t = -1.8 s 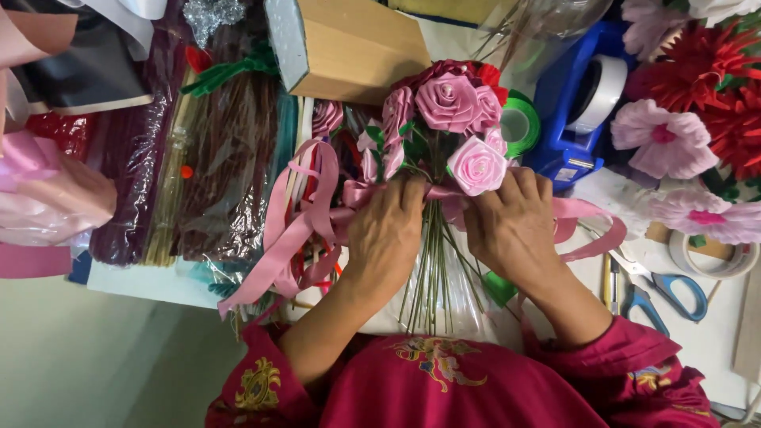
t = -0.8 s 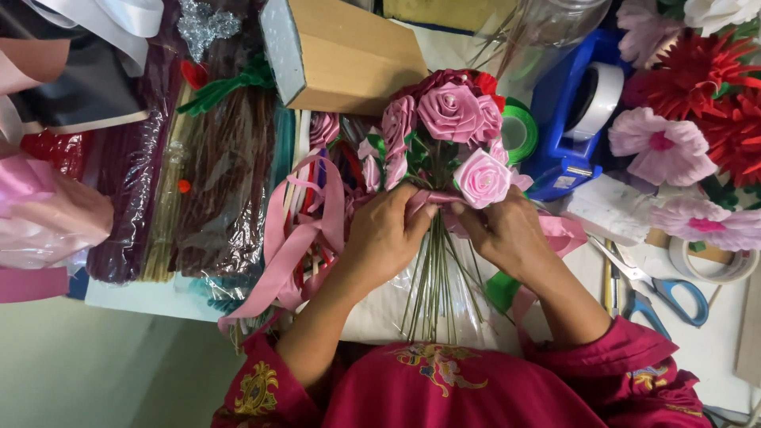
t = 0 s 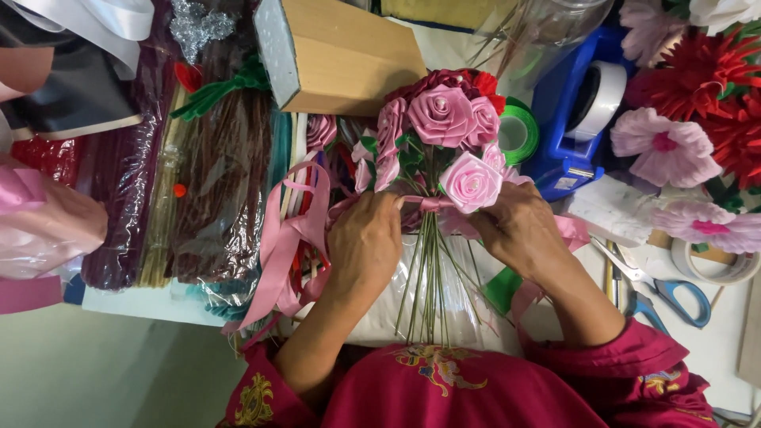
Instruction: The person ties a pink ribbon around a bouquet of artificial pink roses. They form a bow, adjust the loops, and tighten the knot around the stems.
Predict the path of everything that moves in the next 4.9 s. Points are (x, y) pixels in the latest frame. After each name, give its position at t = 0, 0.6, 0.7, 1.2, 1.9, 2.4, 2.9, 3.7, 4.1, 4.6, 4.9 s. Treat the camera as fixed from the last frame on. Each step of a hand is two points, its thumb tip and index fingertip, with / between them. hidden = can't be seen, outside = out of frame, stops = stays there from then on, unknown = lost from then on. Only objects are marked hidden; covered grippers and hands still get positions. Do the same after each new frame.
pink satin ribbon: (430, 204) (430, 204) (431, 204) (436, 206) (438, 207) (439, 211) (431, 212) (439, 232) (437, 235) stops
left hand: (401, 200)/(395, 204) (402, 223)/(392, 199) (394, 219)/(390, 199) (368, 233)/(372, 225) (365, 239)/(369, 217) (368, 250)/(366, 239) (375, 244)/(380, 232) (437, 297)/(446, 291) (421, 278)/(426, 273) (413, 265)/(421, 258) (412, 248)/(416, 227)
right hand: (469, 215)/(488, 225) (484, 220)/(491, 217) (496, 225)/(495, 212) (543, 247)/(531, 224) (576, 283)/(570, 285) (547, 283)/(528, 276) (424, 271)/(423, 274) (445, 262)/(411, 240) (442, 253)/(430, 261) (431, 252)/(419, 273) (427, 250)/(428, 265)

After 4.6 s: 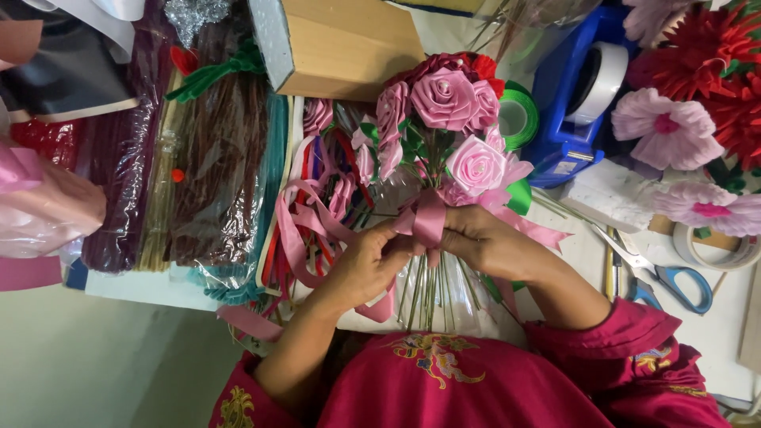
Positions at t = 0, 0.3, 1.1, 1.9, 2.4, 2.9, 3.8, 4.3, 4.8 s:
pink satin ribbon: (428, 219) (428, 217) (428, 216) (429, 206) (452, 201) (456, 203) (447, 199) stops
left hand: (410, 249)/(419, 242) (409, 231)/(413, 210) (421, 240)/(423, 208) (399, 218)/(389, 214) (369, 210)/(361, 211) (361, 206)/(356, 211) (345, 207)/(341, 208) (337, 214)/(333, 220) (381, 259)/(366, 241)
right hand: (427, 232)/(415, 254) (422, 231)/(425, 246) (428, 241)/(441, 252) (449, 219)/(448, 198) (523, 188)/(514, 187) (543, 180)/(547, 193) (574, 184)/(577, 196) (568, 198)/(564, 202) (570, 239)/(559, 239)

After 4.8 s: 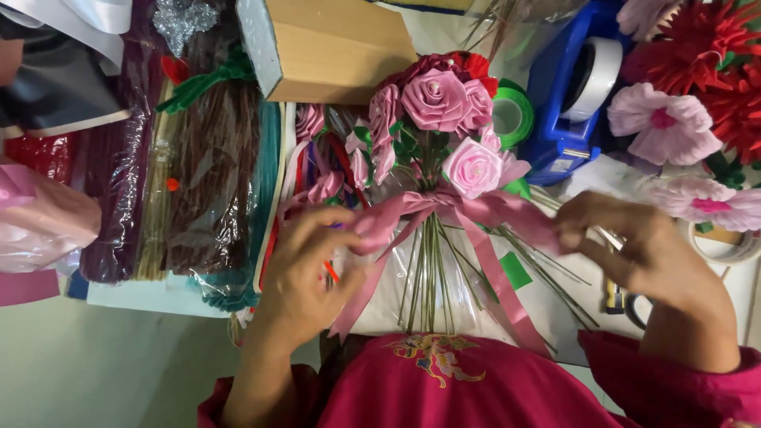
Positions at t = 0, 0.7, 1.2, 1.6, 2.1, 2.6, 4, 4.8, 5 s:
bouquet of pink ribbon roses: (430, 152) (432, 155) (450, 139) (514, 52) outside (388, 77) (374, 115) (368, 112) (367, 116)
pink satin ribbon: (435, 203) (441, 212) (467, 225) (513, 162) (532, 77) (423, 148) (469, 193) (447, 198) (441, 202)
left hand: (375, 264)/(359, 245) (422, 263)/(423, 254) (449, 315)/(450, 271) (371, 222)/(348, 176) (408, 378)/(397, 338) (393, 137)/(421, 119) (410, 177)/(413, 175) (402, 179)/(410, 174) (405, 183)/(409, 189)
right hand: (566, 239)/(555, 240) (428, 266)/(448, 257) (457, 256)/(452, 230) (509, 211)/(499, 182) (517, 140)/(503, 113) (433, 184)/(414, 159) (529, 193)/(516, 174) (499, 251)/(484, 236) (520, 206)/(524, 169)

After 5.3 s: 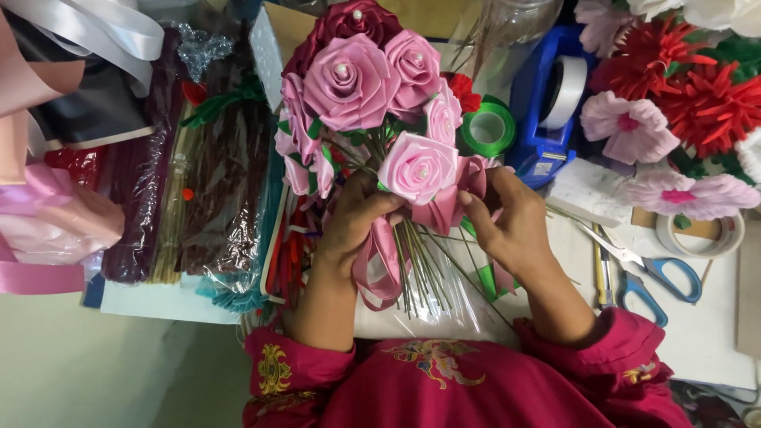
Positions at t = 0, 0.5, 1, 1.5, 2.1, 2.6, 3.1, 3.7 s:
bouquet of pink ribbon roses: (372, 133) (368, 130) (367, 133) (388, 140) (387, 139) (359, 127) (379, 109) (406, 94)
pink satin ribbon: (438, 212) (435, 210) (443, 206) (463, 199) (465, 198) (438, 190) (456, 170) (472, 167)
left hand: (407, 197)/(408, 197) (405, 195)/(409, 195) (404, 197)/(406, 197) (428, 196)/(426, 192) (420, 195)/(418, 194) (398, 190)/(396, 187) (415, 170)/(411, 171) (431, 163)/(431, 152)
right hand: (464, 194)/(477, 190) (465, 201)/(454, 193) (499, 194)/(490, 184) (602, 171)/(603, 158) (582, 156)/(584, 149) (525, 161)/(510, 164) (532, 138)/(515, 145) (535, 142)/(526, 129)

